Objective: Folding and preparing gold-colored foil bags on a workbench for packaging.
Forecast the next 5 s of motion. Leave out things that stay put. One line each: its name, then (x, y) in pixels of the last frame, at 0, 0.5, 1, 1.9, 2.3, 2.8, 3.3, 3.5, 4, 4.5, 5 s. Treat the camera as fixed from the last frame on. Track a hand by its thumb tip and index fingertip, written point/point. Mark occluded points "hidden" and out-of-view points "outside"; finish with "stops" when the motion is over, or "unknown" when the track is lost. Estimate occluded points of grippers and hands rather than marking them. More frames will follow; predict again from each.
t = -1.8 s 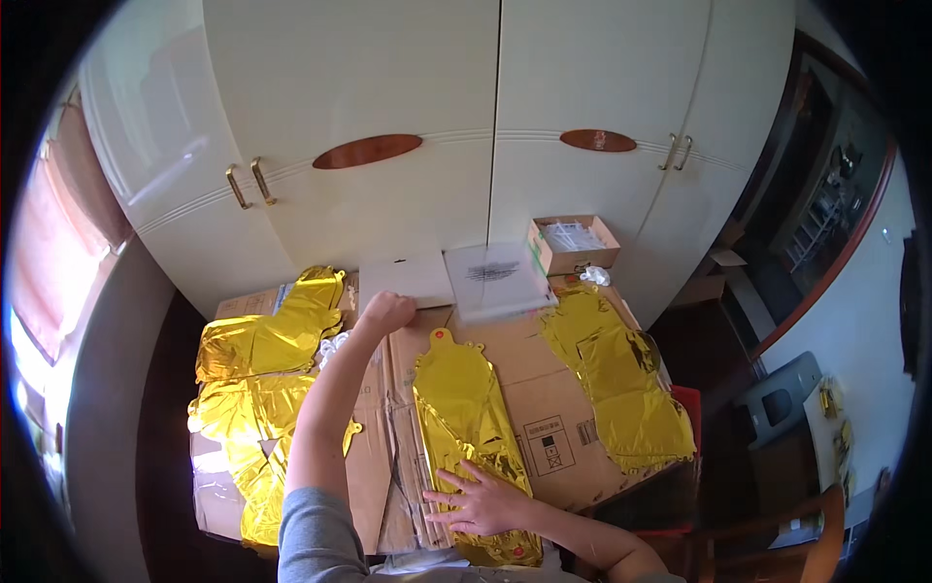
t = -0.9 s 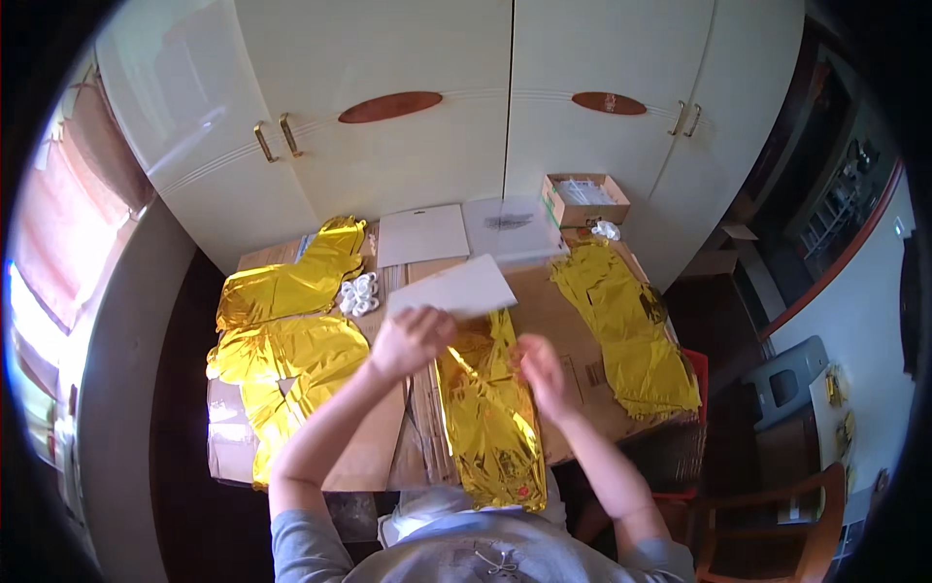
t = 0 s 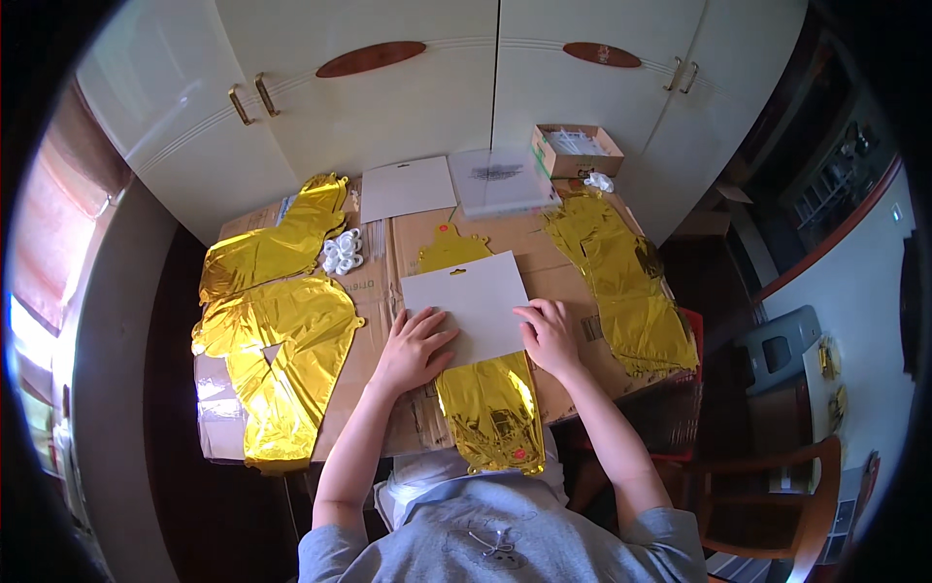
gold foil balloon bundle: (481, 367) (481, 367) (481, 367) (481, 367) (481, 367) (481, 367) (481, 367) (481, 367) (481, 374) (469, 309) (471, 331)
FALL printed card with white back: (467, 310) (468, 315) (467, 316) (469, 317) (469, 317) (469, 317) (469, 317) (469, 317) (469, 317) (464, 316) (468, 343)
left hand: (448, 356)/(455, 331) (449, 360)/(457, 335) (450, 361)/(459, 340) (452, 362)/(464, 343) (452, 364)/(472, 351) (451, 365)/(471, 351) (454, 363)/(471, 351) (453, 363)/(470, 351) (451, 364)/(471, 351) (430, 358)/(432, 354) (428, 391)/(432, 385)
right hand: (523, 325)/(519, 311) (511, 337)/(508, 315) (504, 347)/(504, 320) (503, 349)/(504, 320) (502, 349)/(504, 320) (502, 349)/(504, 320) (553, 433)/(518, 406) (533, 426)/(511, 411) (526, 397)/(516, 391) (503, 315)/(520, 315) (506, 348)/(517, 345)

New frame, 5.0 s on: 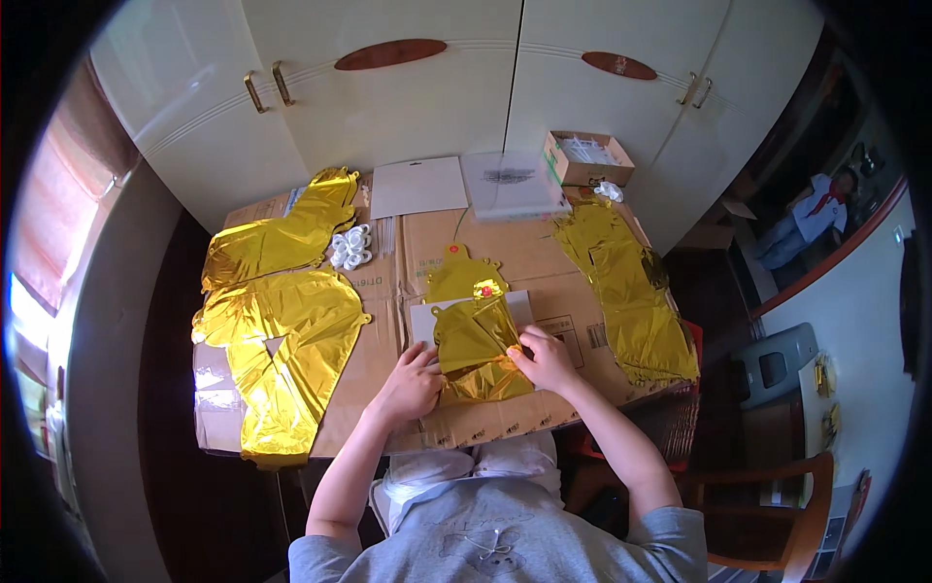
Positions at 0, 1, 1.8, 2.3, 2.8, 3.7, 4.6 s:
gold foil balloon bundle: (476, 332) (476, 342) (474, 354) stops
FALL printed card with white back: (473, 344) (473, 351) (472, 366) (474, 363) (474, 365) (474, 365) (586, 286)
left hand: (431, 390)/(434, 385) (422, 381)/(423, 364) (510, 461)/(501, 411) (504, 452)/(492, 402) (508, 453)/(505, 391) (519, 456)/(514, 396) (521, 455)/(518, 395)
right hand: (510, 351)/(521, 349) (499, 377)/(510, 321) (503, 409)/(511, 339) (510, 406)/(510, 337) (509, 389)/(512, 313) (491, 315)/(508, 303) (639, 273)/(642, 257)

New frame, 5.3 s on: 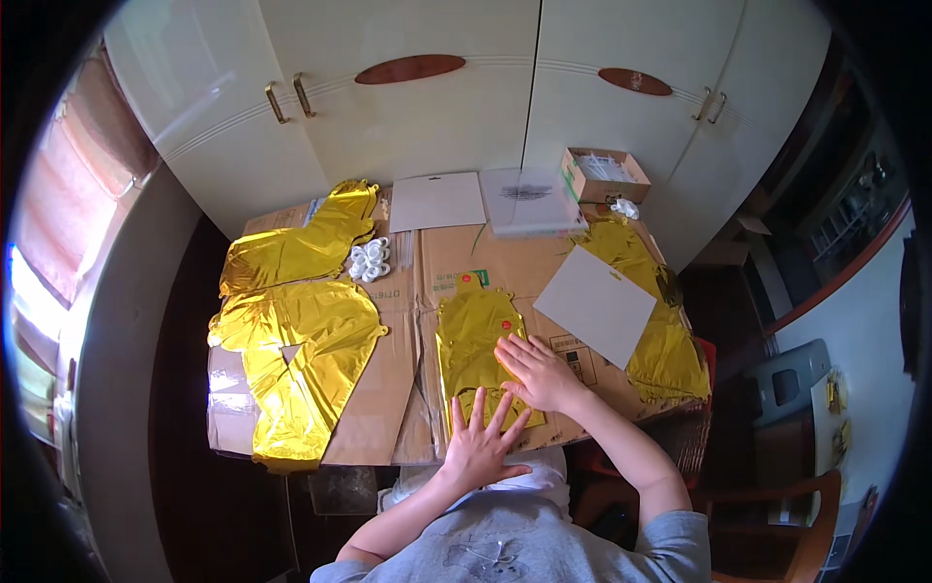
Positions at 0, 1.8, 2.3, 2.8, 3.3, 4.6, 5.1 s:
FALL printed card with white back: (596, 305) (596, 305) (589, 298) (546, 328) (491, 437) (490, 415) (490, 415)
left hand: (532, 470)/(530, 411) (505, 453)/(465, 401) (487, 454)/(457, 409) (431, 428)/(396, 386) (444, 421)/(432, 384) (523, 450)/(514, 401) (523, 448)/(514, 401)
right hand: (505, 383)/(500, 348) (588, 339)/(567, 304) (601, 311)/(611, 251) (592, 355)/(586, 339) (503, 481)/(489, 463) (507, 326)/(511, 299) (510, 336)/(518, 307)

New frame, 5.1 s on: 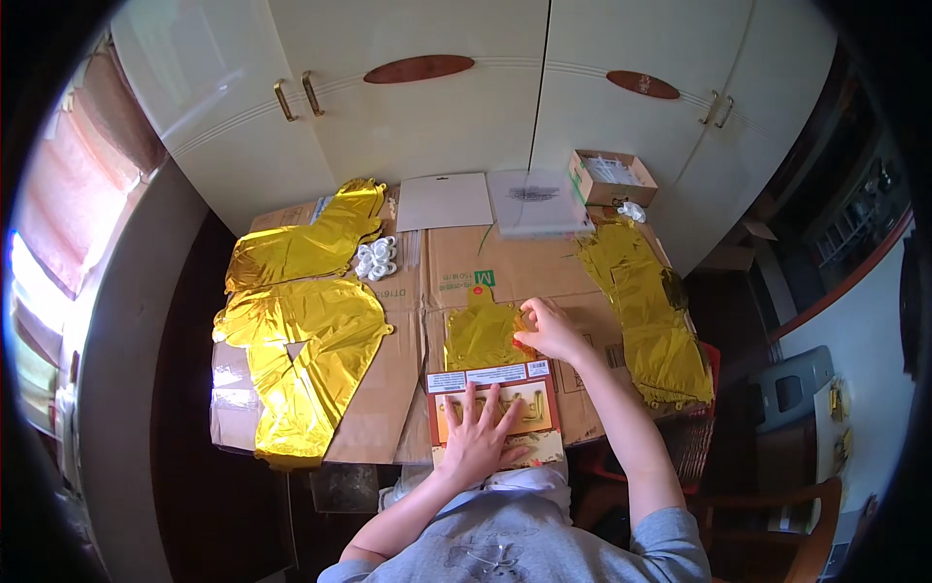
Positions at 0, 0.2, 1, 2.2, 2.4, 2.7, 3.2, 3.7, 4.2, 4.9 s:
gold foil balloon bundle: (485, 344) (486, 345) (485, 337) (481, 337) (486, 335) (490, 335) (484, 341) (490, 390) (495, 391) (505, 391)
right hand: (516, 337)/(524, 309) (518, 338)/(525, 309) (519, 353)/(526, 340) (510, 345)/(525, 346) (510, 343)/(533, 347) (510, 344)/(519, 342) (513, 348)/(513, 341) (533, 391)/(512, 383) (534, 454)/(522, 382) (534, 456)/(521, 388)

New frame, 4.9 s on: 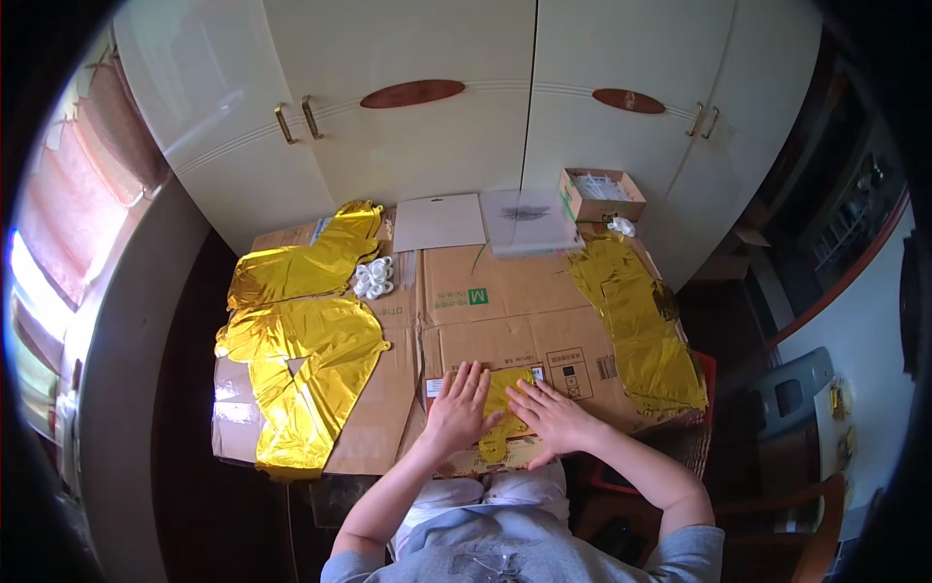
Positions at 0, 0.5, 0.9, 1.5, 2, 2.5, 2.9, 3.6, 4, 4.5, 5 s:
gold foil balloon bundle: (497, 399) (487, 403) (488, 406) (492, 411) (483, 415) (481, 413) (482, 415) (492, 404) (496, 402) (495, 403) (493, 409)
left hand: (499, 411)/(484, 370) (505, 422)/(491, 378) (478, 420)/(459, 378) (490, 402)/(504, 371) (487, 396)/(504, 371) (489, 388)/(503, 369) unknown
right hand: (530, 467)/(516, 401) (502, 403)/(503, 371) (507, 411)/(514, 369) (500, 428)/(509, 384) (494, 421)/(500, 399) (499, 400)/(503, 399) (500, 400)/(504, 400) (494, 455)/(499, 423) (493, 476)/(500, 427) stops

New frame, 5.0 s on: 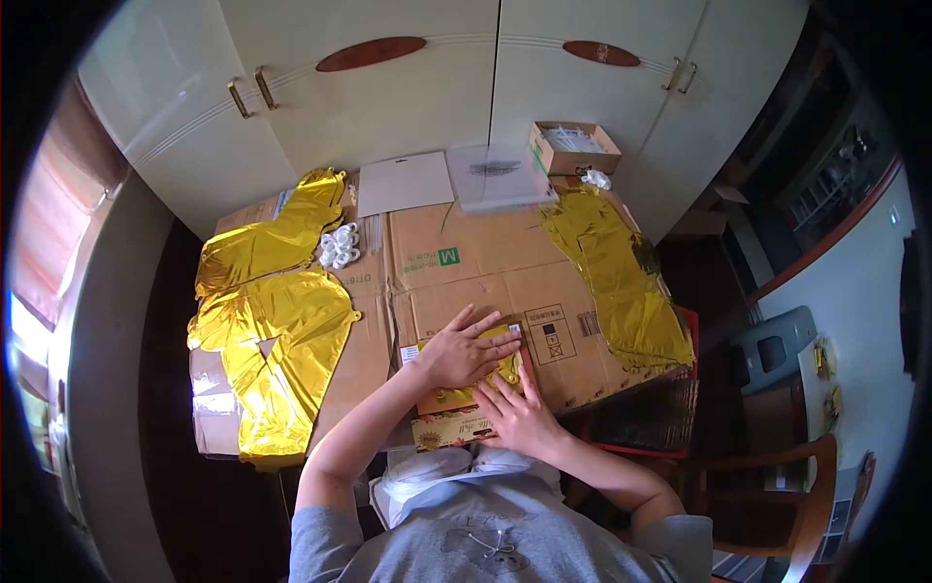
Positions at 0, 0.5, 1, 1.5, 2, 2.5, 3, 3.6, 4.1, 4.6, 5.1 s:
gold foil balloon bundle: (472, 373) (468, 371) (471, 369) (470, 369) (474, 374) (476, 372) (478, 374) (470, 394) (467, 406) (443, 389) (467, 394)
FALL printed card with white back: (470, 389) (470, 389) (470, 389) (473, 389) (566, 417) (582, 314) (583, 315) (583, 315) (571, 364) (523, 355) (485, 389)
left hand: (496, 365)/(517, 340) (498, 368)/(519, 341) (488, 360)/(496, 316) (477, 367)/(495, 341) (479, 367)/(495, 339) (484, 371)/(497, 341) (488, 371)/(493, 339) (486, 423)/(494, 389) (451, 444)/(464, 416) (400, 395)/(426, 380) (430, 390)/(457, 383)
right hand: (483, 441)/(479, 393) (485, 441)/(483, 392) (484, 442)/(485, 392) (481, 437)/(474, 404) (598, 430)/(596, 424) (583, 360)/(577, 341) (504, 363)/(504, 332) (503, 394)/(508, 352) (569, 412)/(564, 390) (574, 353)/(569, 361) (509, 390)/(509, 364)

